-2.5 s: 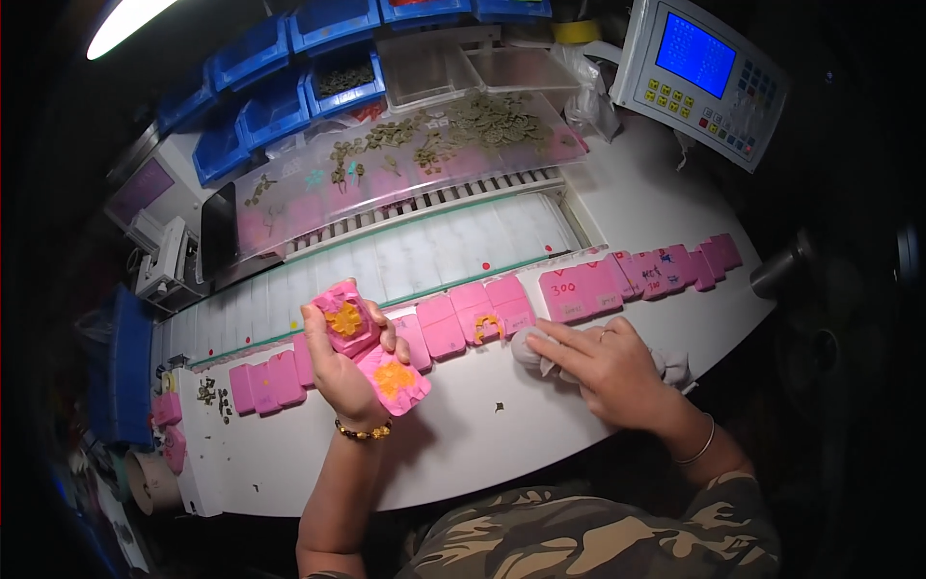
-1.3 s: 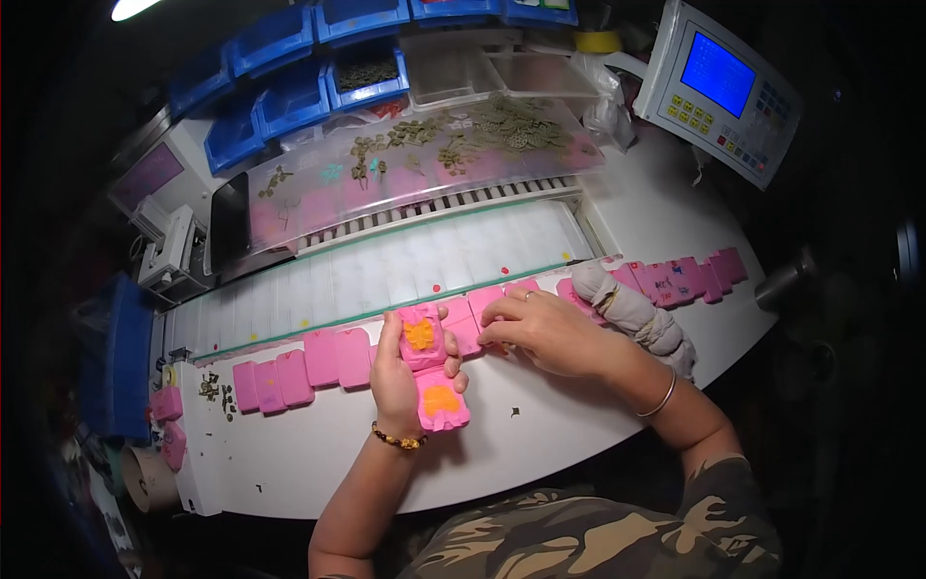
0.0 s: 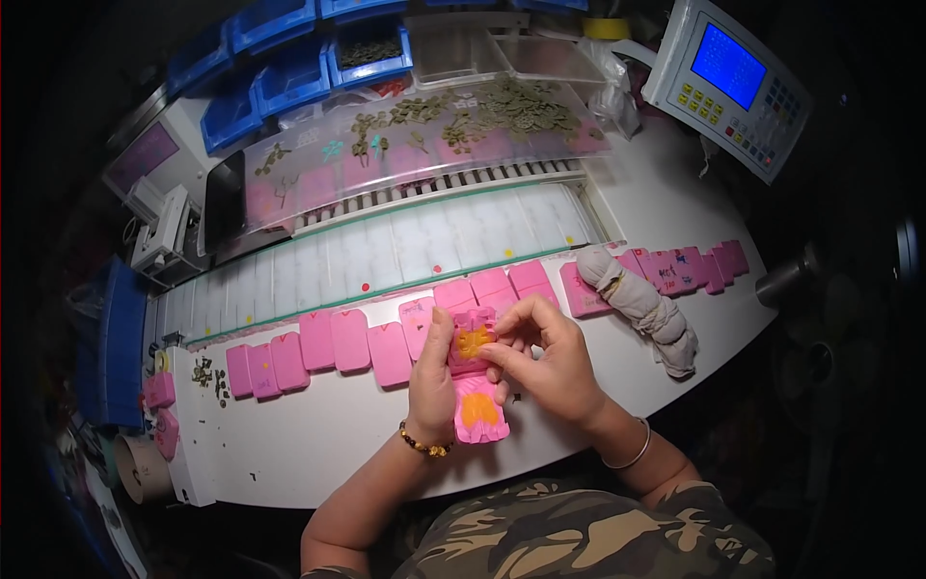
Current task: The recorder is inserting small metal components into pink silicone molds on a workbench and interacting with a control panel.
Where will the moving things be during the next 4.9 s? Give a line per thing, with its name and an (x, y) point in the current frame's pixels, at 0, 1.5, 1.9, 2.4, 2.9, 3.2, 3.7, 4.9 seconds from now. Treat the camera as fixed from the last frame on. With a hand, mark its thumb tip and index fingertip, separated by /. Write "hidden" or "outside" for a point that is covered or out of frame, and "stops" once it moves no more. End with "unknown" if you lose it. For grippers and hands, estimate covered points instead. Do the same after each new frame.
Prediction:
pink silicone mold: (476, 376) (505, 349) (506, 349) (512, 355) (517, 358) (516, 357) (521, 356) (508, 364)
yellow mold insert: (476, 343) (505, 345) (507, 341) (512, 334) (514, 339) (514, 337) (515, 344) (507, 349)
left hand: (429, 309)/(495, 334) (481, 338)/(484, 319) (487, 341)/(484, 315) (497, 344)/(477, 299) (499, 352)/(484, 307) (500, 352)/(484, 307) (502, 357)/(492, 316) (495, 351)/(487, 321)
right hand: (489, 349)/(496, 329) (513, 348)/(512, 323) (514, 345)/(513, 322) (516, 352)/(520, 327) (520, 358)/(514, 324) (518, 357)/(518, 323) (535, 338)/(527, 313) (515, 371)/(519, 337)

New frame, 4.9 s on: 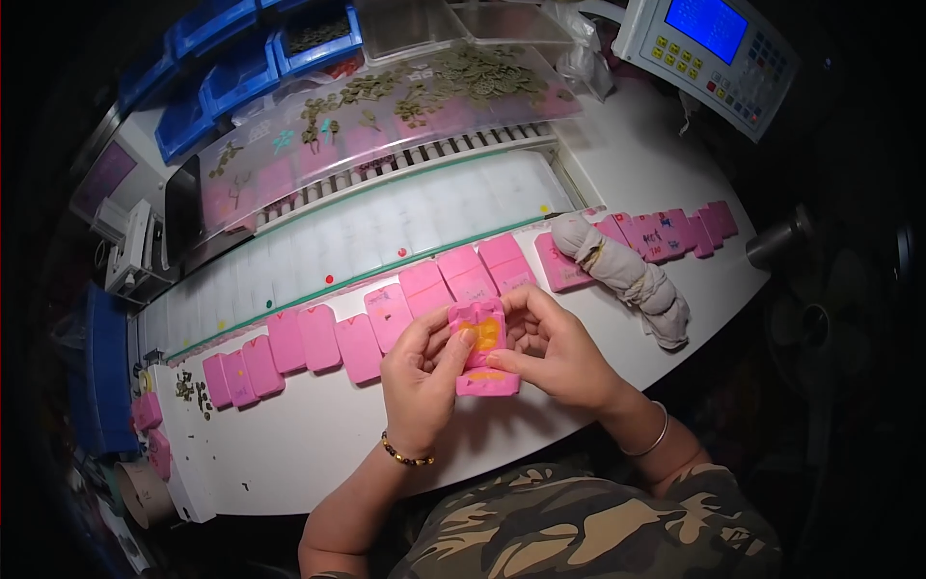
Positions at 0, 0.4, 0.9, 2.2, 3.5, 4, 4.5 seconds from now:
pink silicone mold: (483, 350) (487, 353) (488, 353) (486, 372) (489, 361) stops
left hand: (468, 337)/(457, 305) (477, 346)/(462, 299) (478, 350)/(463, 302) (495, 359)/(471, 319) (488, 353)/(465, 300) stops
right hand: (491, 358)/(493, 320) (496, 349)/(501, 309) (508, 347)/(503, 309) (502, 350)/(496, 333) (503, 327)/(494, 325) stops

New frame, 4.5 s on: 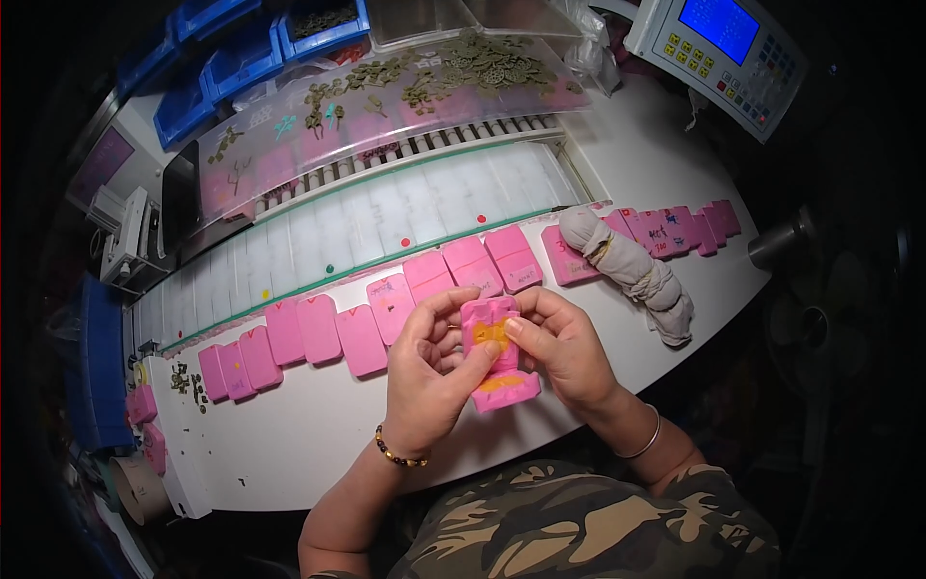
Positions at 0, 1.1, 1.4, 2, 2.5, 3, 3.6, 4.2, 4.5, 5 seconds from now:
pink silicone mold: (498, 355) (492, 357) (489, 361) (479, 360) (502, 354) (507, 363) (501, 356) (510, 358) stops
left hand: (495, 348)/(471, 294) (489, 339)/(481, 318) (486, 337)/(489, 328) (477, 331)/(478, 321) (497, 351)/(483, 308) (499, 357)/(479, 306) (494, 343)/(470, 300) (500, 356)/(485, 311) stops
right hand: (508, 323)/(500, 318) (501, 353)/(501, 325) (501, 361)/(506, 337) (494, 346)/(494, 328) (515, 333)/(500, 323) (520, 341)/(507, 331) (509, 354)/(505, 321) (521, 355)/(518, 309) stops

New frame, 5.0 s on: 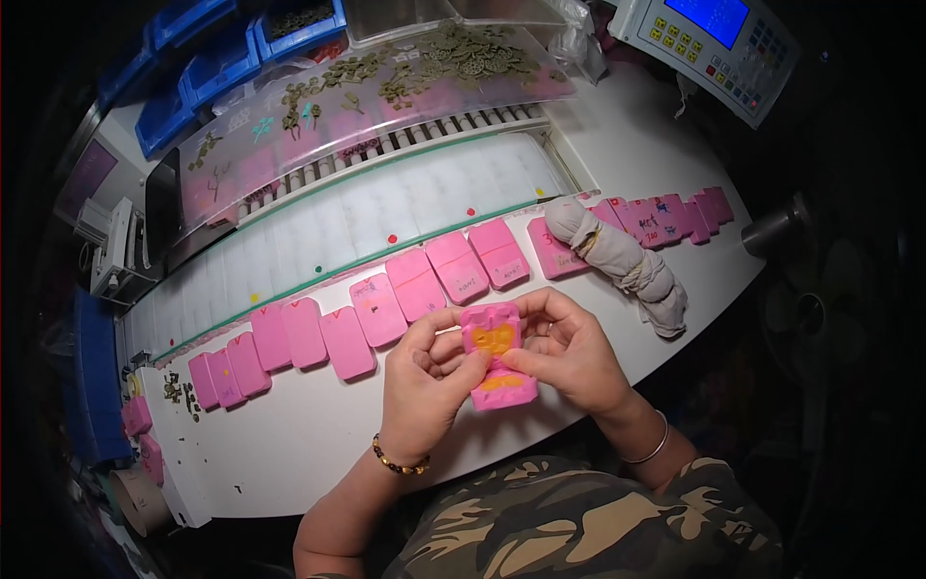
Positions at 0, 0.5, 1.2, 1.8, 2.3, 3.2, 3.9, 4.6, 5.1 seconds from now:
pink silicone mold: (498, 358) (499, 353) (507, 355) (505, 358) (495, 368) (498, 367) (503, 377) stops
right hand: (507, 355)/(504, 313) (501, 345)/(497, 317) (504, 330)/(498, 317) (509, 351)/(504, 318) (497, 366)/(500, 332) (502, 368)/(503, 328) (508, 369)/(512, 326) stops

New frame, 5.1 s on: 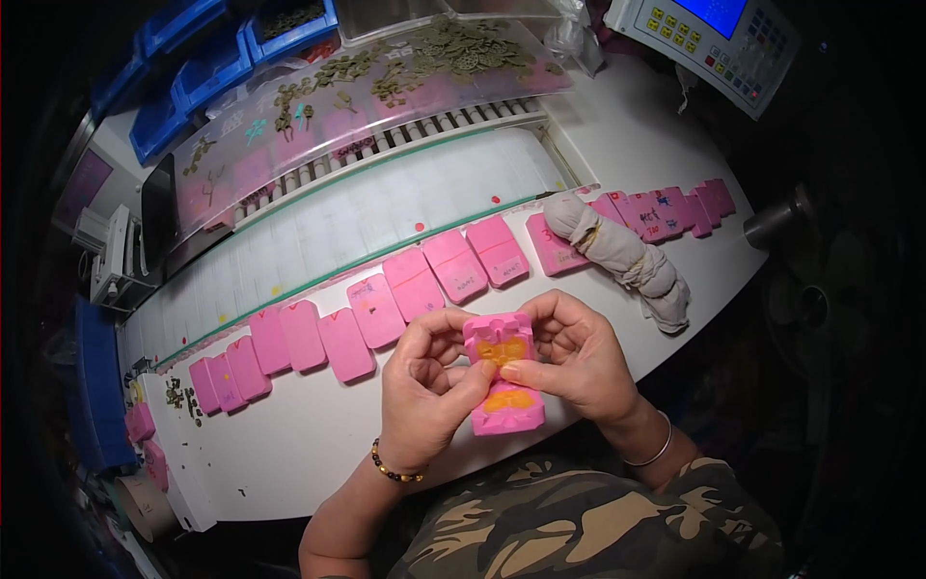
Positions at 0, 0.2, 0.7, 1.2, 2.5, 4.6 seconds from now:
pink silicone mold: (503, 375) (501, 372) (508, 369) (492, 349) (460, 385) (441, 403)
left hand: (489, 367)/(472, 317) (487, 366)/(470, 317) (490, 364)/(473, 320) (459, 338)/(469, 317) (458, 351)/(450, 337) (446, 329)/(441, 325)
right hand: (508, 370)/(511, 323) (507, 367)/(510, 321) (514, 357)/(507, 311) (527, 319)/(502, 306) (538, 284)/(543, 236) (566, 97)/(569, 72)

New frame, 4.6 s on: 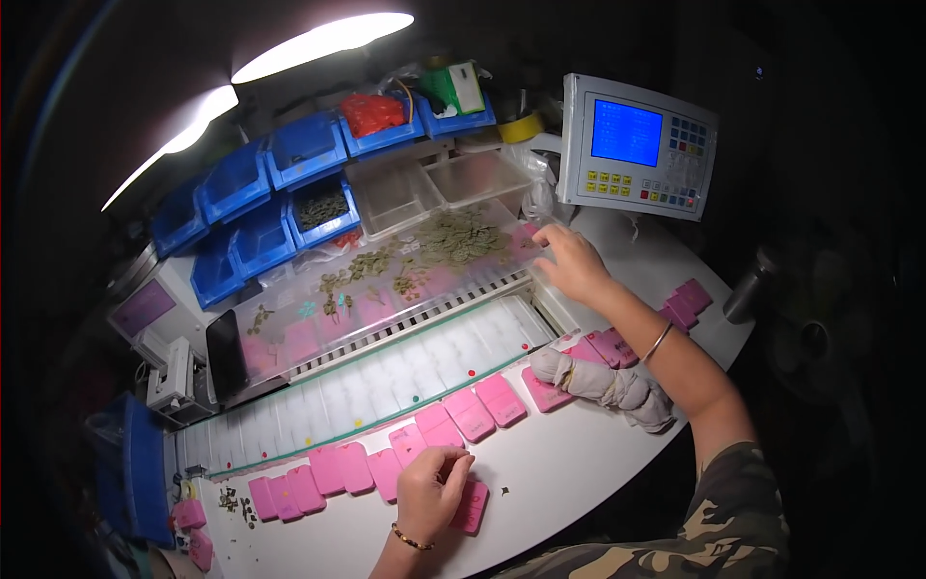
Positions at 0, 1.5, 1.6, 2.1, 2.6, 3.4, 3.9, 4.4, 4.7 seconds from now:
pink silicone mold: (501, 400) (484, 403) (479, 413) (459, 464) (451, 443) (433, 489) (435, 491) (429, 486) (425, 479)
left hand: (465, 459)/(461, 457) (445, 449)/(438, 431) (451, 452)/(445, 430) (478, 484)/(458, 418) (473, 469)/(435, 440) (404, 442)/(434, 444) (409, 446)/(423, 459) (409, 446)/(410, 459) (399, 441)/(407, 451)
right hand: (539, 264)/(538, 242) (501, 425)/(472, 368) (499, 436)/(469, 379) (475, 491)/(456, 435) (479, 449)/(467, 395) (448, 506)/(422, 443) (445, 467)/(435, 450) (441, 476)/(435, 462) (446, 470)/(439, 445)

